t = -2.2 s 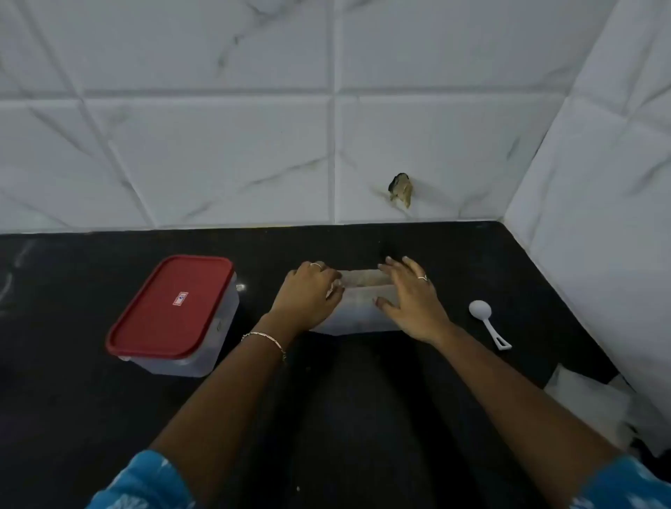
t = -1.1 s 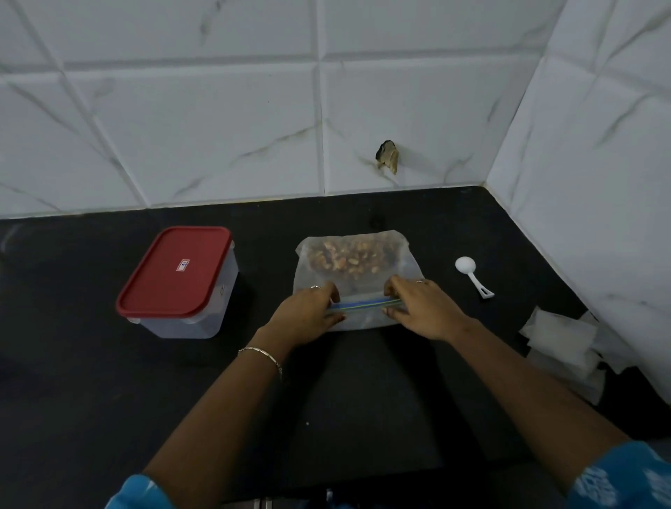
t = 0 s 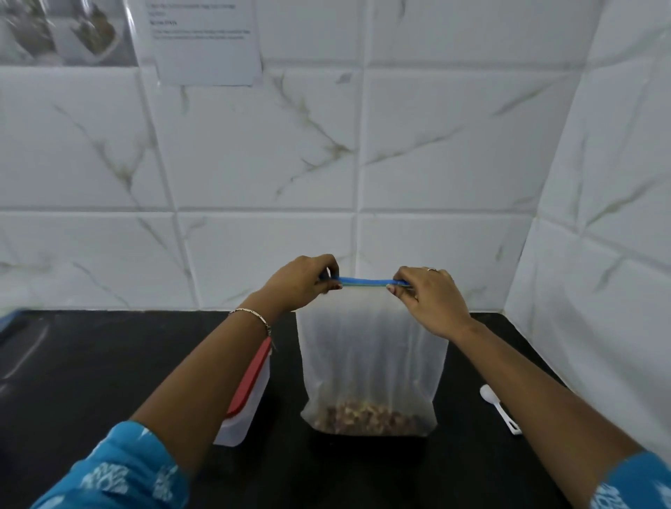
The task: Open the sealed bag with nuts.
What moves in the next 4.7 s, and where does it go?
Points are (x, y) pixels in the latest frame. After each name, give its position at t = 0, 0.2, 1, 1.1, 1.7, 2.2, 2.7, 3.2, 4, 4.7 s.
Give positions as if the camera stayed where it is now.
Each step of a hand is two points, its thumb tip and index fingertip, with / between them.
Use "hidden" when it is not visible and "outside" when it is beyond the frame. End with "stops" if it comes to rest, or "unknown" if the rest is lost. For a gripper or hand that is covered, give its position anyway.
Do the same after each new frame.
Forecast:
large zip bag of nuts with blue seal: (370, 359) (368, 363) (361, 351) (361, 351) (360, 350) (359, 350) (358, 349) (357, 349) (360, 348) (361, 353)
left hand: (339, 282)/(332, 279) (330, 284)/(322, 287) (319, 282)/(324, 286) (320, 285)/(331, 287) (310, 293)/(313, 284) (297, 282)/(313, 286) (300, 281)/(313, 282) (303, 286)/(311, 288) (316, 315)/(318, 284) (365, 311)/(357, 289)
right hand: (390, 284)/(397, 288) (385, 289)/(391, 292) (383, 284)/(389, 286) (382, 284)/(388, 285) (382, 284)/(389, 286) (380, 285)/(386, 286) (379, 285)/(386, 286) (379, 284)/(385, 285) (375, 285)/(383, 288) (377, 295)/(382, 289)

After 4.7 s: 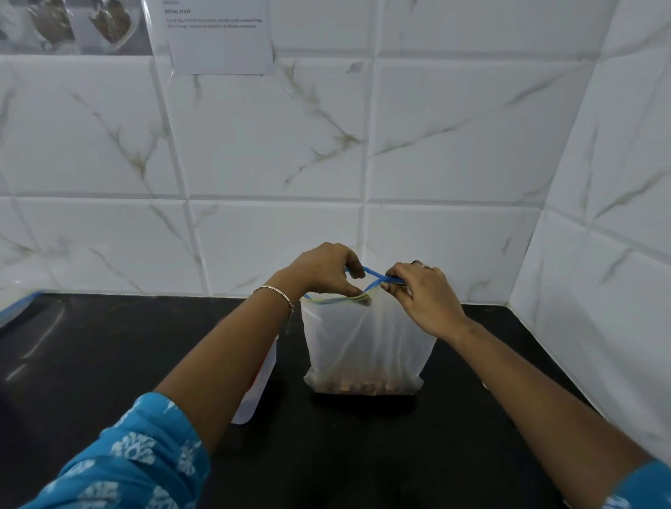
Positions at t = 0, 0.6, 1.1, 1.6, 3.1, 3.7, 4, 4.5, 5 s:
large zip bag of nuts with blue seal: (366, 337) (367, 335) (365, 331) (361, 332) (373, 345) (372, 357) (374, 358) (375, 360) (377, 364)
left hand: (370, 296)/(362, 276) (362, 308)/(360, 267) (346, 309)/(355, 255) (313, 276)/(305, 287) (346, 294)/(335, 311) (336, 311)/(340, 328) (339, 315)/(345, 330) (326, 318)/(336, 324) (329, 349)/(338, 349)
right hand: (382, 281)/(388, 277) (402, 262)/(400, 288) (424, 261)/(429, 291) (424, 294)/(436, 276) (420, 315)/(414, 322) (412, 331)/(404, 339) (421, 323)/(407, 334) (429, 345)/(417, 352) (428, 374)/(423, 366)

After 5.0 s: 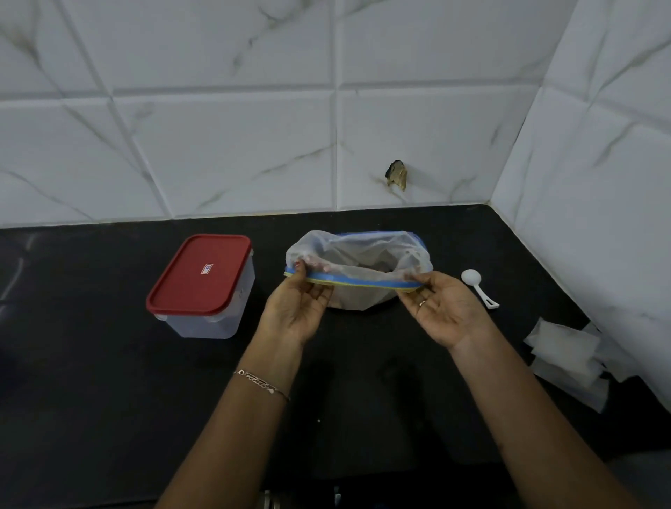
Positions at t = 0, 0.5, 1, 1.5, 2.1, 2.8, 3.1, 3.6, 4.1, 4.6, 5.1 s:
large zip bag of nuts with blue seal: (359, 270) (360, 288) (360, 287) (365, 295) (363, 281) (360, 277) (356, 273) stops
left hand: (307, 259)/(316, 258) (313, 287)/(320, 285) (293, 270)/(308, 276) (327, 284)/(330, 275) (318, 279)/(326, 244) (303, 264)/(312, 260) (302, 255)/(309, 250) (323, 242)/(318, 256) (306, 234)/(311, 233) (299, 262)/(284, 249) (309, 274)/(311, 277)
right hand: (411, 274)/(406, 267) (398, 290)/(410, 293) (428, 277)/(401, 276) (399, 283)/(405, 264) (414, 264)/(409, 257) (408, 253)/(399, 258) (395, 232)/(384, 246) (391, 239)/(385, 248) (388, 230)/(382, 233) (385, 261)/(386, 274) (393, 277)/(392, 270)

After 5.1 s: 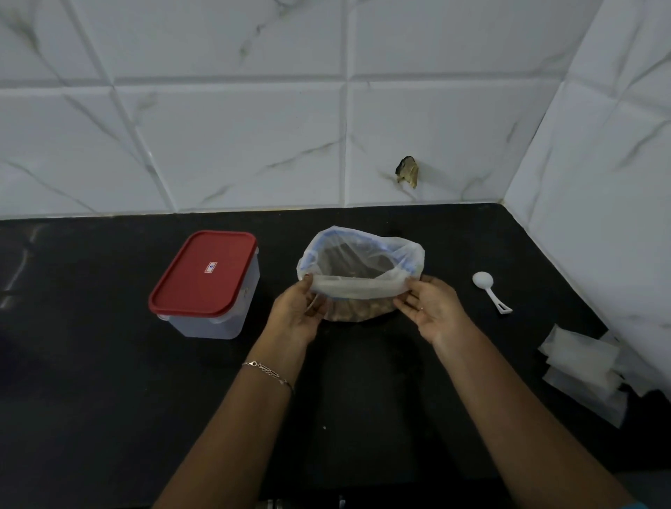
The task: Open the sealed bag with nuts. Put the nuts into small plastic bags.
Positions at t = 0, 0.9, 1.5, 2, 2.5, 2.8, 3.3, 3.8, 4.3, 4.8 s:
large zip bag of nuts with blue seal: (360, 276) (367, 275) (362, 283) (359, 293) (360, 294) (358, 296) (356, 297) (364, 296) (356, 294) (356, 294)
left hand: (316, 275)/(319, 278) (322, 265)/(327, 268) (313, 294)/(325, 285) (302, 268)/(315, 279) (348, 292)/(344, 283) (331, 309)/(332, 259) (310, 295)/(323, 274) (337, 298)/(345, 270) (486, 336)/(493, 320) (503, 345)/(506, 319)
right hand: (404, 280)/(403, 273) (402, 279)/(401, 271) (408, 274)/(388, 276) (412, 292)/(395, 295) (385, 293)/(372, 284) (381, 319)/(374, 265) (392, 301)/(383, 283) (397, 299)/(390, 283) (559, 369)/(589, 339) (612, 350)/(608, 345)

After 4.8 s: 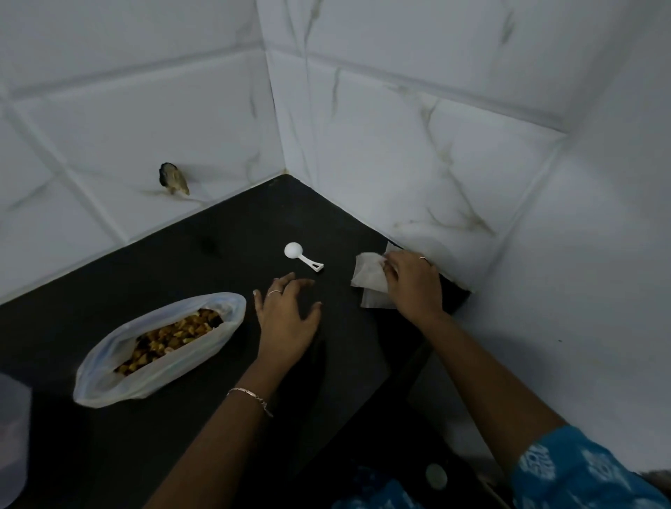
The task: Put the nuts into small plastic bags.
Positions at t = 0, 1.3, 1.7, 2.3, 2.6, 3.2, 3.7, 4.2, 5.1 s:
small clear plastic bag: (371, 272) (100, 404) (117, 387) (125, 390) (127, 390) (142, 365) (201, 310) (185, 303) (36, 424)
white plastic measuring spoon: (303, 257) (303, 257) (303, 257) (303, 257) (303, 257) (303, 257) (302, 257) (304, 256) (181, 322)
left hand: (318, 302)/(312, 279) (123, 388)/(139, 386) (141, 378)/(153, 379) (110, 383)/(112, 386) (126, 383)/(128, 384) (183, 363)/(155, 325) (227, 317)/(202, 282) (216, 309)/(187, 281) (78, 404)/(54, 387)
right hand: (387, 259)/(385, 256) (139, 391)/(114, 397) (151, 377)/(144, 378) (162, 353)/(146, 359) (145, 352)/(141, 350) (158, 361)/(162, 343) (306, 254)/(311, 248) (310, 266)/(314, 265) (196, 314)/(189, 320)

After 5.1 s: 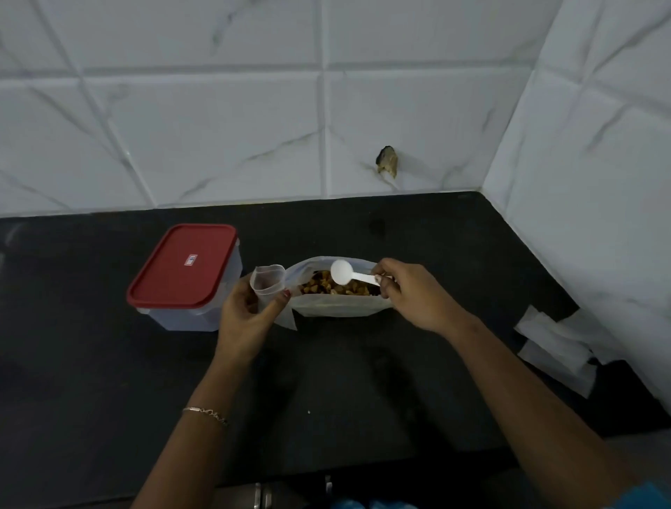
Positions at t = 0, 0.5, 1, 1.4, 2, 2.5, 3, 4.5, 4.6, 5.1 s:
small clear plastic bag: (272, 292) (297, 314) (306, 324) (313, 328) (299, 318) (313, 295) (309, 283) (296, 317) stops
white plastic measuring spoon: (356, 276) (363, 277) (362, 296) (351, 305) (351, 296) (356, 271) (326, 270) (355, 282) (352, 285) (344, 304)
left hand: (289, 295)/(275, 275) (309, 315)/(301, 289) (316, 323)/(307, 296) (325, 325)/(322, 303) (319, 324)/(302, 295) (331, 300)/(314, 272) (329, 284)/(321, 266) (312, 317)/(306, 303) (310, 316)/(307, 302) (315, 316)/(316, 306)
right hand: (379, 277)/(370, 278) (373, 287)/(363, 276) (375, 292)/(368, 293) (364, 301)/(357, 300) (371, 301)/(363, 302) (380, 273)/(371, 276) (340, 265)/(331, 256) (367, 282)/(357, 271) (371, 281)/(360, 273) (361, 305)/(352, 301)

